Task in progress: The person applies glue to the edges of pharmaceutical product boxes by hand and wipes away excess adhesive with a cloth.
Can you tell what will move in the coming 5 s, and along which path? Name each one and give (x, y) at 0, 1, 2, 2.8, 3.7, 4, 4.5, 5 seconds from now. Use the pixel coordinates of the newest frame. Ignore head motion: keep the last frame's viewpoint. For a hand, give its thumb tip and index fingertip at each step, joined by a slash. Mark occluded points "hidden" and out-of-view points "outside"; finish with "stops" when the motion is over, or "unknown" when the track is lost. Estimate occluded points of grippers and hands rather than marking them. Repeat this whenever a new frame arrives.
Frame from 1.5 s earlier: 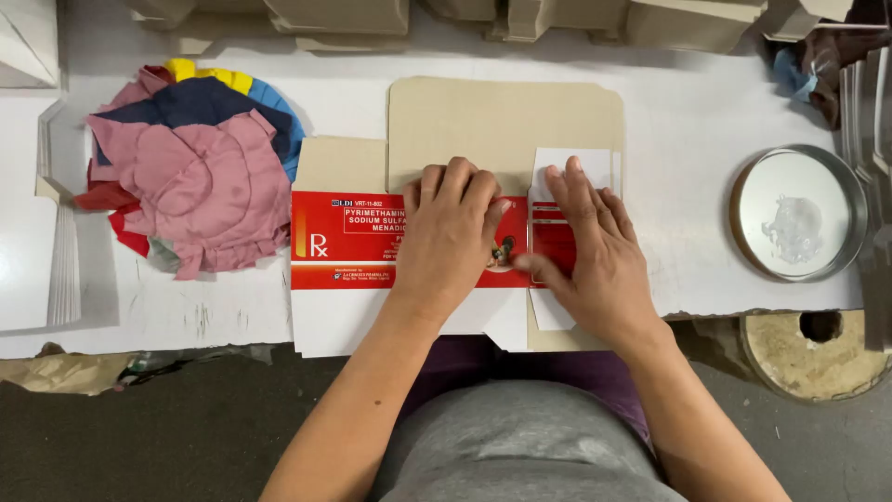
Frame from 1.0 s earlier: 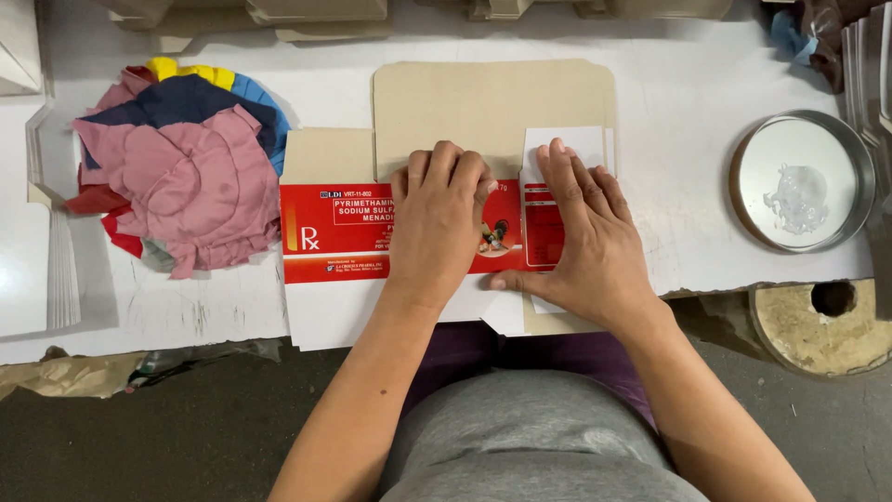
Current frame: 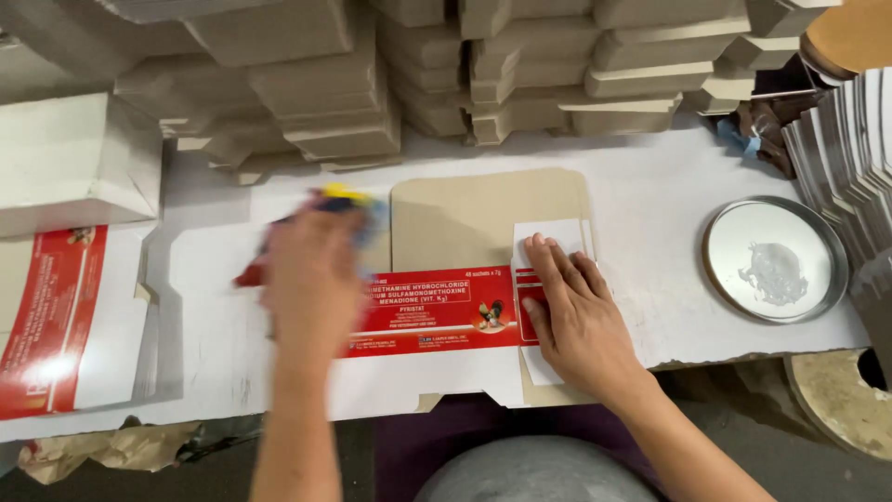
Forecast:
multicolored pink rag pad: (315, 251) (254, 255) (242, 260) stops
left hand: (352, 268)/(359, 218) (299, 309)/(333, 252) (530, 328)/(514, 263) (357, 279)/(360, 256) (422, 286)/(391, 251) (425, 291)/(393, 252) (508, 263)/(503, 239) (509, 262)/(497, 239)
right hand: (531, 293)/(540, 231) (530, 291)/(539, 231) outside (530, 315)/(547, 239) (514, 347)/(551, 237) (514, 350)/(550, 239) (516, 357)/(558, 244) (722, 291)/(768, 244)

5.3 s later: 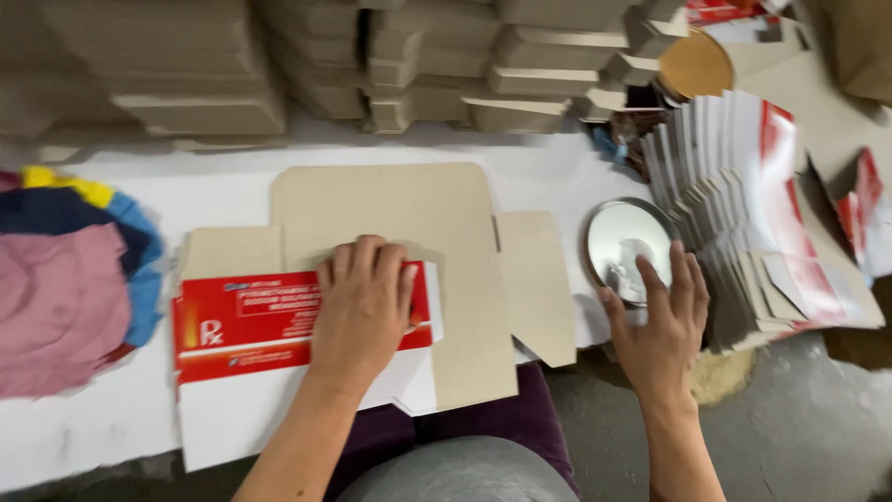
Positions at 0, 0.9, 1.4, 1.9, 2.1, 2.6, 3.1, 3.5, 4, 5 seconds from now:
multicolored pink rag pad: (59, 279) (59, 279) (59, 279) (59, 279) (59, 279) (59, 279) (59, 279) (59, 279) (59, 279) (353, 298)
left hand: (411, 271)/(396, 257) (414, 274)/(406, 262) (413, 274)/(402, 260) (407, 270)/(402, 262) (405, 268)/(401, 265) (406, 280)/(403, 260) (403, 280)/(402, 254) (405, 276)/(404, 258) (414, 273)/(405, 249) (416, 316)/(420, 282)
right hand: (600, 293)/(636, 259) (457, 311)/(428, 278) (473, 370)/(440, 338) (565, 338)/(594, 295) (499, 378)/(506, 333) (567, 356)/(607, 307) (476, 331)/(522, 255) (442, 301)/(451, 239) (400, 357)/(446, 240) (446, 311)/(454, 249)

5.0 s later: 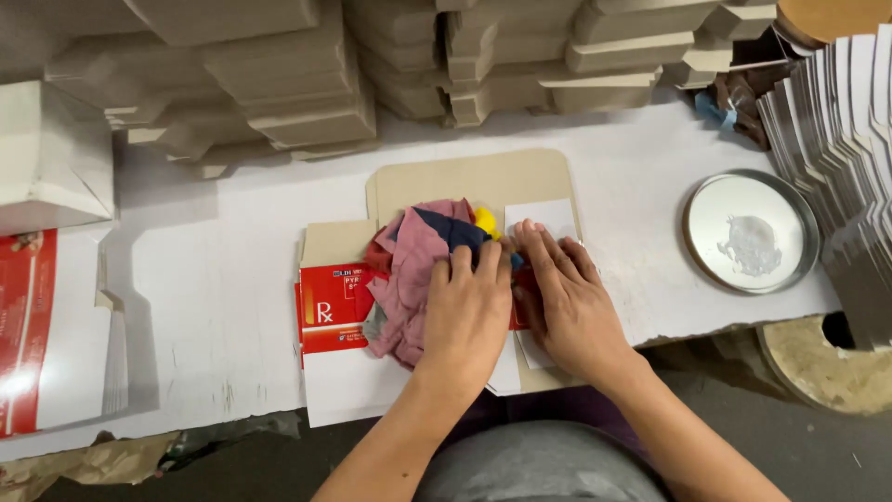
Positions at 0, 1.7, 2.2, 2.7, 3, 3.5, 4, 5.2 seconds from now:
multicolored pink rag pad: (435, 282) (214, 263) stops
red and white flat medicine carton: hidden hidden outside (454, 281) (451, 274) (458, 268) (443, 282) (450, 277)
left hand: (494, 297)/(496, 264) (393, 276)/(347, 234) (384, 273)/(338, 228) (346, 274)/(336, 245) (385, 279)/(373, 259) (411, 293)/(380, 262) (443, 277)/(442, 240) (486, 261)/(473, 250)
right hand: (524, 291)/(529, 229) (488, 305)/(512, 185) outside (519, 373)/(514, 306) (500, 327)/(521, 221) (504, 348)/(527, 226) (489, 346)/(507, 245) (558, 298)/(550, 253)

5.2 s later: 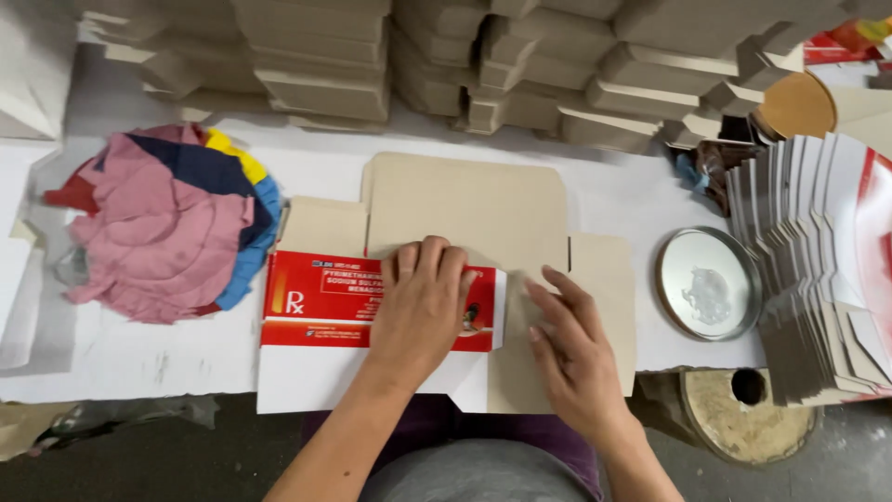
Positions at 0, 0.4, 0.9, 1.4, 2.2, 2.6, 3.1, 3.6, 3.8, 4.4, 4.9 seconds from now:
multicolored pink rag pad: (173, 223) (173, 223) (173, 223) (173, 223) (173, 223) (173, 223) (173, 223) (173, 223) (173, 223) (181, 222) (406, 311)
left hand: (472, 277)/(459, 263) (470, 276)/(458, 259) (469, 276)/(456, 260) (469, 277)/(457, 262) (469, 276)/(456, 262) (468, 276)/(456, 264) (462, 280)/(455, 262) (468, 275)/(453, 262) (478, 280)/(456, 262) (308, 211)/(283, 178) (471, 314)/(472, 293)
right hand: (537, 326)/(537, 281) (519, 314)/(494, 276) (529, 375)/(493, 345) (532, 338)/(502, 296) (534, 381)/(498, 345) (537, 383)/(508, 358) (602, 379)/(665, 306) (501, 306)/(510, 254) (458, 358)/(514, 252) (508, 314)/(521, 254) (506, 314)/(520, 256)

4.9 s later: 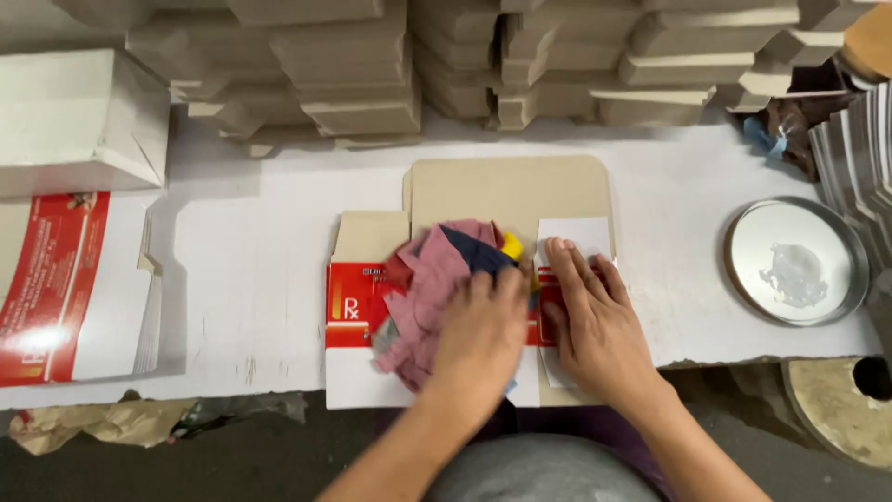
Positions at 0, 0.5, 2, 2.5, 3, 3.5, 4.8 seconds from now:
multicolored pink rag pad: (453, 304) (450, 362) (245, 266) stops
left hand: (517, 303)/(517, 282) (518, 387)/(527, 338) (421, 283)/(373, 226) (359, 275)/(352, 242) (415, 284)/(395, 257) (430, 299)/(406, 258) (522, 267)/(505, 242)

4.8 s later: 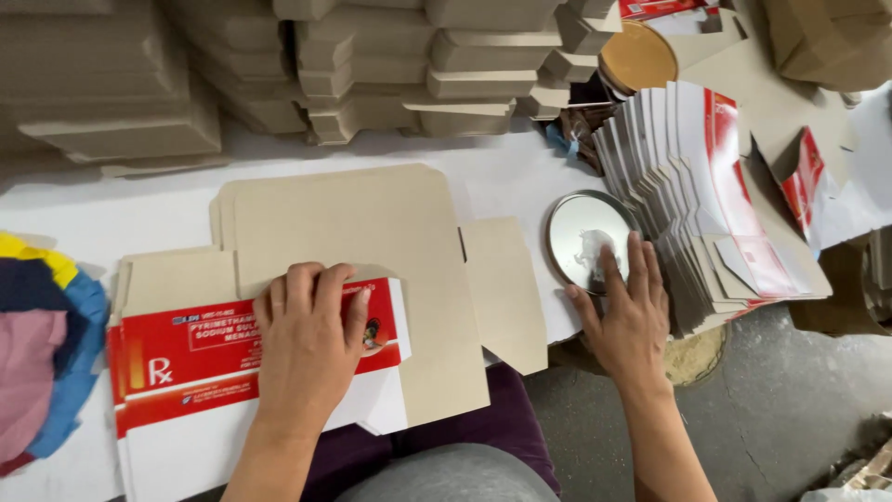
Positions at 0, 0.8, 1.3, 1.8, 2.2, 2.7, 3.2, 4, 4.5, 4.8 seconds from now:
multicolored pink rag pad: (31, 349) (31, 349) (31, 349) (31, 349) (31, 349) (31, 349) (31, 349) (31, 349) (31, 349) outside
red and white flat medicine carton: (315, 318) (296, 322) (299, 324) (294, 329) (289, 328) (290, 334) (304, 322) (300, 320) (301, 321) (309, 330)
left hand: (367, 297)/(346, 272) (372, 295)/(355, 277) (371, 296)/(354, 279) (367, 295)/(352, 279) (365, 295)/(349, 280) (362, 294)/(347, 282) (356, 293)/(347, 281) (367, 298)/(345, 278) (368, 292)/(345, 277) (146, 289)/(96, 252)
right hand: (571, 291)/(605, 248) (420, 307)/(392, 281) (440, 373)/(406, 357) (427, 314)/(385, 285) (441, 368)/(398, 351) (448, 358)/(417, 331) (531, 307)/(561, 251) (400, 321)/(405, 257) (362, 393)/(404, 251) (400, 326)/(414, 253)

